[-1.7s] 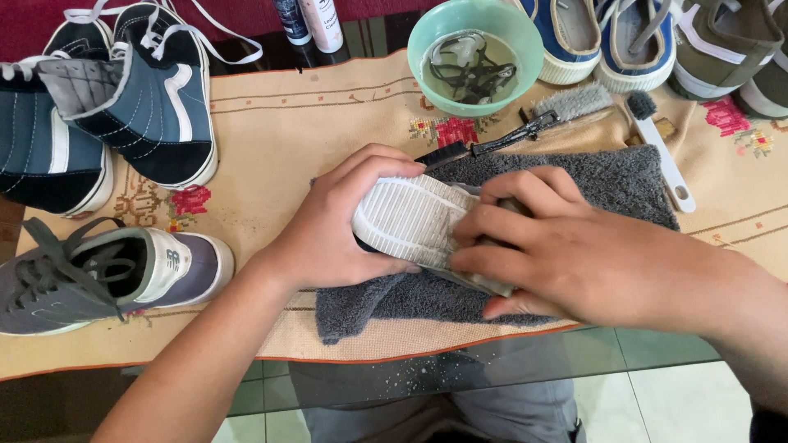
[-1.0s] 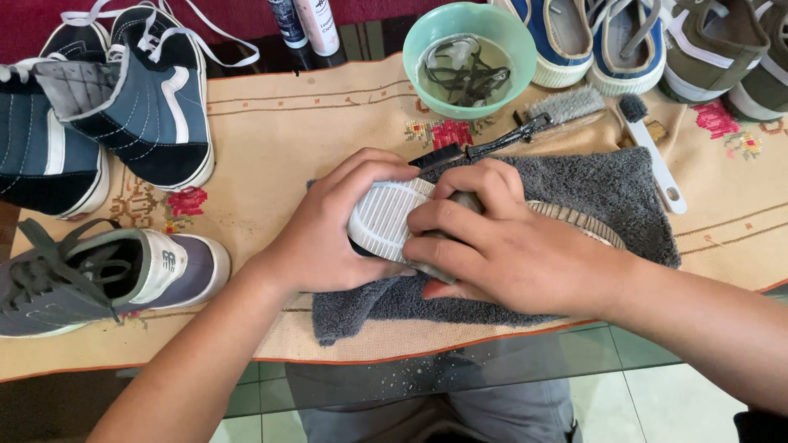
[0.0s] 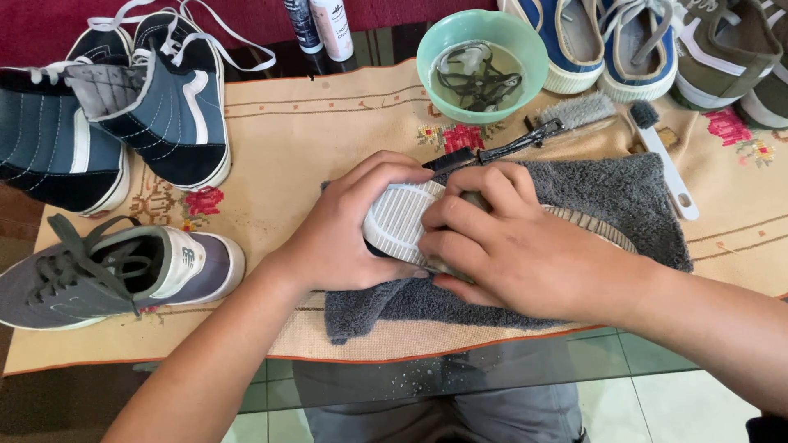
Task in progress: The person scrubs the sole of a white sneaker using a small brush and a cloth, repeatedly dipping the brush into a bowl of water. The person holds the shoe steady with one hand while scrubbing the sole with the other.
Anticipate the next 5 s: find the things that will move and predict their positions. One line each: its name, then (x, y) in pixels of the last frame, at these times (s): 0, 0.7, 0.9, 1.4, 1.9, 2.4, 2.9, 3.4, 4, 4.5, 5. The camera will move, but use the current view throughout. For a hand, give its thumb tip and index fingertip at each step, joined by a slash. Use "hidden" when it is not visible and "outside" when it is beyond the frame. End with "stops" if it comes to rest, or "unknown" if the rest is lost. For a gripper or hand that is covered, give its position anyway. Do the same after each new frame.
white sneaker: (474, 231) (476, 250) (476, 234) (476, 235) (477, 238) (477, 237) (479, 236) (480, 249) (484, 246) (480, 241) (480, 242)
wooden block scrub brush: (461, 234) (506, 219) (471, 244) (473, 240) (467, 235) (470, 230) (474, 231) (482, 216) (473, 234) (465, 252) (472, 261)
right hand: (432, 277)/(432, 241) (491, 256)/(480, 227) (447, 295)/(432, 262) (450, 289)/(438, 255) (448, 278)/(441, 252) (445, 276)/(440, 250) (451, 284)/(440, 258) (445, 256)/(448, 229) (447, 280)/(442, 250) (443, 303)/(436, 277) (452, 317)/(447, 287)

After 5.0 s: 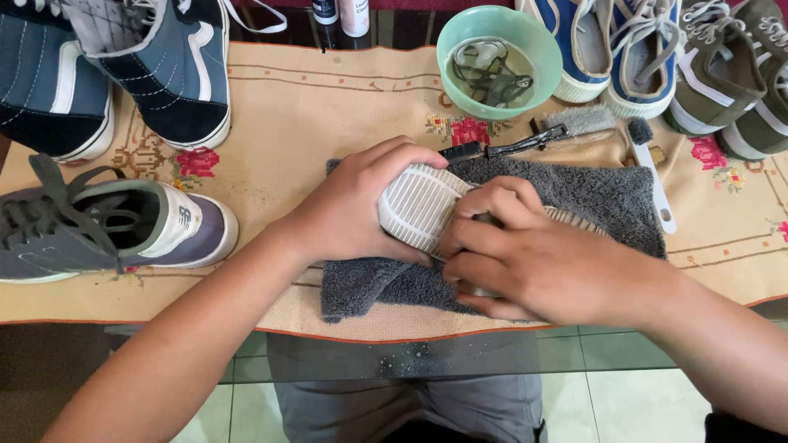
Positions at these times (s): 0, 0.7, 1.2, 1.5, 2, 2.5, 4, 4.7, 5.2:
white sneaker: (488, 234) (495, 241) (494, 233) (493, 245) (495, 232) (495, 231) (497, 246) (499, 230) (500, 244)
wooden block scrub brush: (480, 251) (498, 191) (467, 226) (497, 195) (475, 221) (483, 239) (505, 185) (467, 255) (487, 189)
right hand: (456, 303)/(453, 275) (460, 240)/(466, 203) (431, 275)/(437, 239) (459, 237)/(466, 206) (434, 269)/(448, 229) (448, 297)/(455, 263) (457, 218)/(474, 194) (441, 307)/(444, 289) (447, 230)/(463, 217)

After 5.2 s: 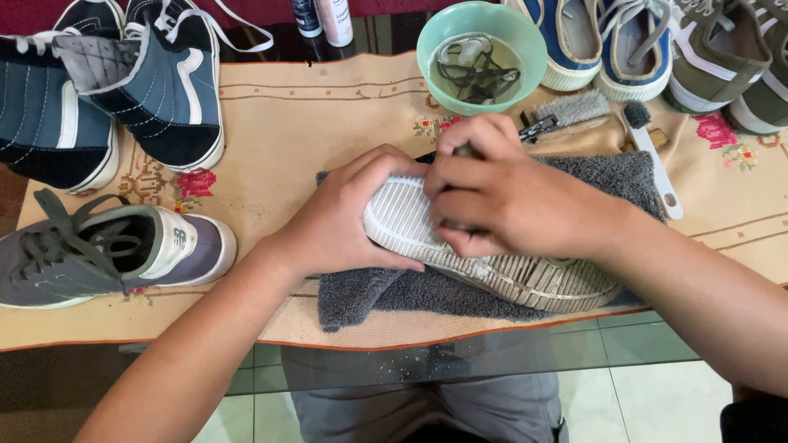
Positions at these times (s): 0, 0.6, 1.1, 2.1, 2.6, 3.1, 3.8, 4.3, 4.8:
white sneaker: (488, 244) (490, 227) (494, 231) (489, 233) (485, 240) (487, 239) stops
wooden block scrub brush: (465, 190) (446, 262) (435, 281) (478, 261) (476, 230) (461, 220) (600, 123) (581, 178) (581, 178)
long thin black brush: (527, 132) (527, 132) (527, 132) (527, 132) (527, 132) (527, 132) (527, 132) (487, 146) (487, 140)
left hand: (424, 274)/(426, 176) (422, 260)/(425, 174) (425, 258)/(424, 173) (424, 271)/(425, 173) stops
right hand: (428, 233)/(445, 219) (425, 330)/(448, 314) (409, 339)/(432, 326) (445, 314)/(453, 301) (444, 280)/(448, 259) (426, 268)/(438, 247) (616, 144)/(591, 93) (545, 144)/(526, 121) (549, 153)/(539, 127)

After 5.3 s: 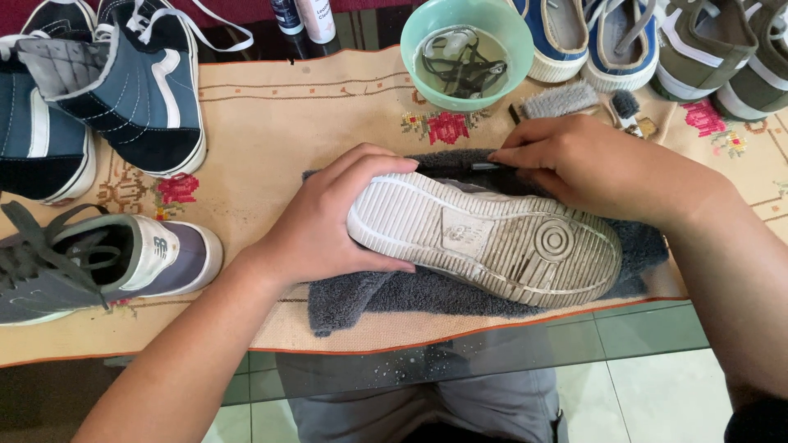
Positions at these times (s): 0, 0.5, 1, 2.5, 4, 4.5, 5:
long thin black brush: (478, 166) (475, 136) (495, 158) (435, 221) (457, 226) stops
left hand: (414, 273)/(412, 167) (413, 273)/(411, 168) (411, 272)/(409, 167) (413, 278)/(417, 182) unknown
right hand: (523, 173)/(491, 163) (538, 153)/(523, 132) (559, 143)/(541, 130) (429, 163)/(473, 166) (437, 180)/(476, 187) stops

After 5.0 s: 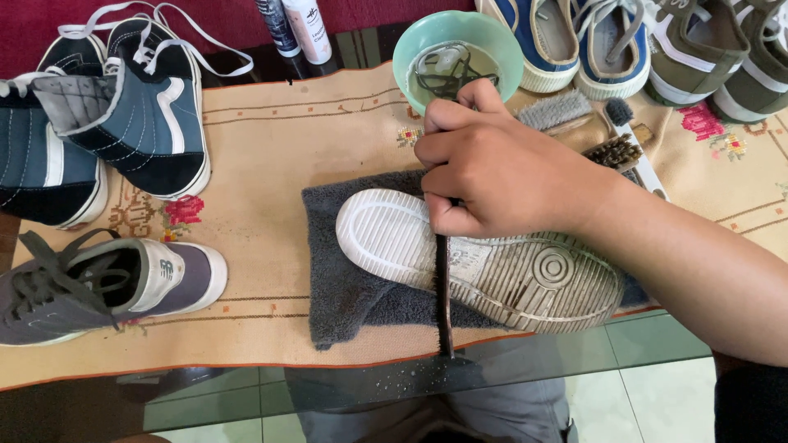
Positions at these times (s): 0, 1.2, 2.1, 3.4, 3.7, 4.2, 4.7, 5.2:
long thin black brush: (442, 244) (439, 260) (451, 199) (454, 157) (451, 153) (451, 154) (441, 178) (431, 213)
left hand: outside/(263, 426) (419, 293)/(415, 194) (420, 295)/(420, 197) (419, 295)/(417, 199) (419, 297)/(417, 200) (418, 296)/(416, 195) (416, 298)/(412, 192) (410, 297)/(405, 175)
right hand: (429, 193)/(469, 197) (419, 212)/(466, 206) (435, 148)/(481, 158) (444, 110)/(482, 128) (442, 110)/(480, 129) (444, 106)/(489, 124) (429, 130)/(475, 142) (421, 156)/(468, 163)

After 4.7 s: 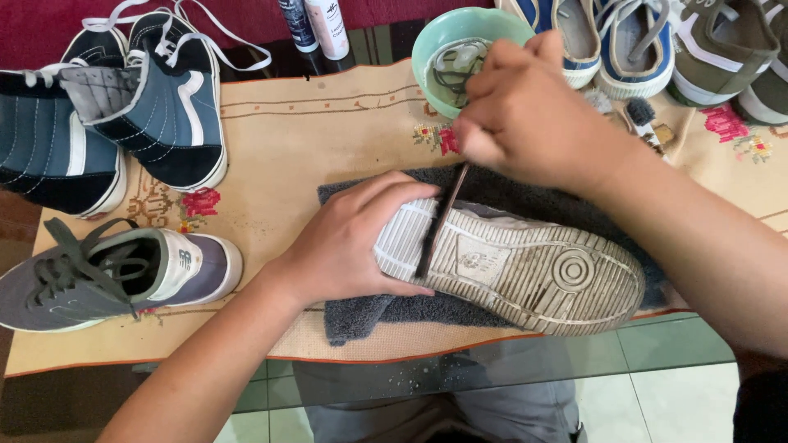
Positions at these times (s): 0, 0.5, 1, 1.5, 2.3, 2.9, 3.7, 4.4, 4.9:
long thin black brush: (459, 176) (448, 212) (460, 192) (477, 147) (456, 202) (473, 161) (453, 209) (440, 234) (464, 199)
left hand: (431, 296)/(431, 189) (425, 295)/(425, 172) (432, 300)/(424, 160) (435, 299)/(422, 148) (433, 299)/(412, 140) (435, 299)/(422, 147) (440, 293)/(427, 189) stops
right hand: (449, 128)/(496, 141) (441, 153)/(487, 161) (448, 138)/(492, 147) (468, 104)/(509, 124) (446, 144)/(490, 154) (461, 115)/(507, 128) (436, 156)/(491, 164) (425, 180)/(479, 185) (449, 144)/(505, 152)

